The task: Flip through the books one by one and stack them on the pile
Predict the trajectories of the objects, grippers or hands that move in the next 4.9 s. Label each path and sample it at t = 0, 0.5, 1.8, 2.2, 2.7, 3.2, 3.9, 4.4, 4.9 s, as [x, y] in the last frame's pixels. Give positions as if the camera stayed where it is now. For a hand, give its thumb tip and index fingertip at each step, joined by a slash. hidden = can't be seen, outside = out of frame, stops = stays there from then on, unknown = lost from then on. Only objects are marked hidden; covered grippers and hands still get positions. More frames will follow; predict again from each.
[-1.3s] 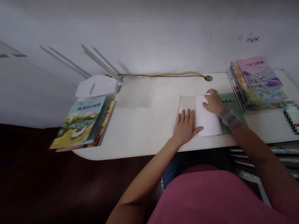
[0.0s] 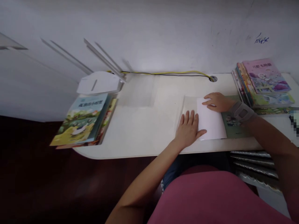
green picture book: [223, 118] [222, 118] [221, 116] [220, 116] [220, 117] [219, 116] [216, 117] [211, 113] [209, 112]
clear plastic book cover: [191, 112] [191, 110] [189, 111] [186, 113] [185, 113] [185, 112] [183, 112] [178, 110] [178, 108]
left hand: [206, 131]/[197, 115] [207, 133]/[199, 116] [203, 127]/[196, 113] [192, 127]/[187, 114] [192, 128]/[187, 114] [192, 128]/[186, 114] [190, 128]/[185, 113] [181, 124]/[178, 109] [179, 119]/[177, 106]
right hand: [207, 106]/[202, 105] [205, 108]/[198, 103] [212, 124]/[210, 106] [209, 125]/[209, 107] [207, 125]/[208, 107] [205, 125]/[206, 108] [205, 125]/[205, 106] [201, 124]/[201, 104] [197, 121]/[199, 103]

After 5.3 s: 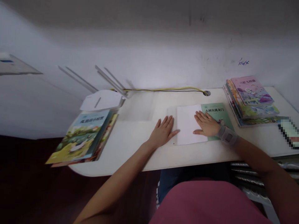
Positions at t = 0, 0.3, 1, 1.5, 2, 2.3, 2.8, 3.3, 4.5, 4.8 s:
clear plastic book cover: [176, 122] [176, 122] [181, 122] [180, 123] [179, 124] [181, 125] [179, 125] [181, 125] [206, 122] [206, 122]
left hand: [177, 131]/[174, 119] [177, 130]/[170, 117] [184, 138]/[177, 124] [188, 142]/[178, 125] [187, 141]/[177, 125] [185, 130]/[177, 118] [184, 151]/[176, 139] [170, 142]/[166, 131] [217, 134]/[212, 120] [213, 158]/[217, 143]
right hand: [192, 133]/[194, 116] [192, 133]/[195, 116] [191, 130]/[192, 119] [175, 136]/[169, 123] [171, 111]/[167, 104] [172, 110]/[167, 104] [172, 116]/[167, 116] [172, 122]/[172, 123] [219, 127]/[211, 121] [203, 137]/[195, 130]

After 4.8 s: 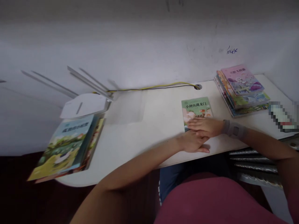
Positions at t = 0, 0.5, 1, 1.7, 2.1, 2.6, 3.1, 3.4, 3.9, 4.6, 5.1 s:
green picture book: [199, 116] [197, 114] [198, 117] [201, 120] [229, 101] [246, 79] [242, 78] [242, 78] [247, 81] [237, 81] [237, 81]
clear plastic book cover: [199, 116] [198, 117] [198, 117] [199, 118] [222, 100] [241, 80] [238, 79] [238, 80] [244, 80] hidden hidden
clear plastic book cover: [125, 108] [125, 108] [125, 108] [125, 108] [125, 108] [125, 108] [125, 108] [125, 108] [125, 108] [125, 110] [134, 92]
left hand: [209, 152]/[212, 136] [211, 155]/[214, 133] [208, 137]/[204, 117] [195, 128]/[194, 122] [217, 112]/[213, 105] [240, 87]/[230, 80] [239, 87]/[229, 80] [239, 87]/[228, 80] [228, 95]/[227, 83] [136, 112]/[134, 107] [131, 105]/[137, 100]
right hand: [197, 132]/[188, 126] [188, 107]/[184, 100] [209, 131]/[207, 120] [215, 130]/[211, 121] [244, 110]/[240, 106] [261, 81]/[256, 82] [255, 84]/[252, 84] [255, 85]/[252, 85] [240, 86]/[243, 76] [197, 118]/[196, 109] [193, 120]/[192, 107]

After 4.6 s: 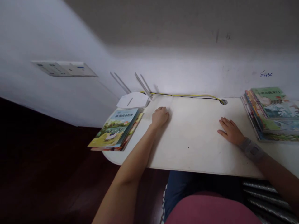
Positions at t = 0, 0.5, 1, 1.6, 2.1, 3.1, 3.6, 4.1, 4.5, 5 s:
blue and yellow picture book: [114, 128] [114, 128] [114, 128] [114, 128] [114, 128] [120, 125] [113, 129] [177, 113] [223, 123] [222, 127]
clear plastic book cover: [160, 110] [176, 97] [210, 110] [209, 133] [208, 132] [204, 131] stops
left hand: [167, 113]/[166, 109] [170, 107]/[174, 103] [192, 119]/[194, 112] [183, 136]/[186, 133] [208, 135]/[205, 121] [131, 121]/[118, 122] [94, 121]/[94, 129] [175, 122]/[171, 122] [206, 129]/[204, 120] [212, 140]/[209, 128]
right hand: [219, 131]/[219, 121] [216, 131]/[216, 119] [236, 135]/[232, 120] [228, 152]/[223, 141] [218, 132]/[219, 120] [220, 133]/[217, 123] [220, 136]/[216, 126] [222, 130]/[217, 121] [232, 127]/[231, 120] [231, 131]/[227, 125]

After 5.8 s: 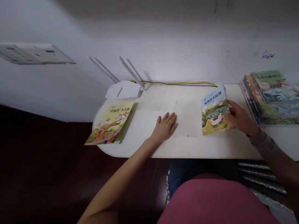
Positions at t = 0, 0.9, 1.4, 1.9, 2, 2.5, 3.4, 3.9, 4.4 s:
blue and yellow picture book: [216, 111] [182, 117] [183, 117] [185, 115] [186, 114] [200, 117] stops
clear plastic book cover: [191, 118] [171, 115] hidden hidden hidden [219, 115] [224, 116] stops
left hand: [176, 124]/[176, 116] [169, 128]/[170, 117] [173, 127]/[169, 117] [176, 125]/[170, 116] [176, 123]/[173, 112] [224, 128]/[222, 113] [223, 130]/[219, 117] [225, 130]/[220, 116] [225, 130]/[221, 117]
right hand: [224, 115]/[221, 102] [168, 120]/[169, 122] [191, 126]/[187, 117] [200, 138]/[196, 124] [200, 137]/[196, 124] [228, 123]/[225, 115] [227, 124]/[223, 115] [229, 123]/[224, 115] [229, 122]/[226, 114]

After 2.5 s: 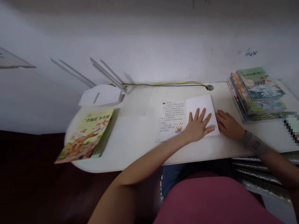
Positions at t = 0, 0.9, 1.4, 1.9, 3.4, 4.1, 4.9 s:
clear plastic book cover: [208, 116] [214, 116] stops
right hand: [218, 123]/[214, 115] [217, 124]/[213, 115] [219, 123]/[213, 114] [218, 122]/[216, 114] [217, 122]/[216, 114] [215, 123]/[217, 114] [216, 130]/[217, 113]

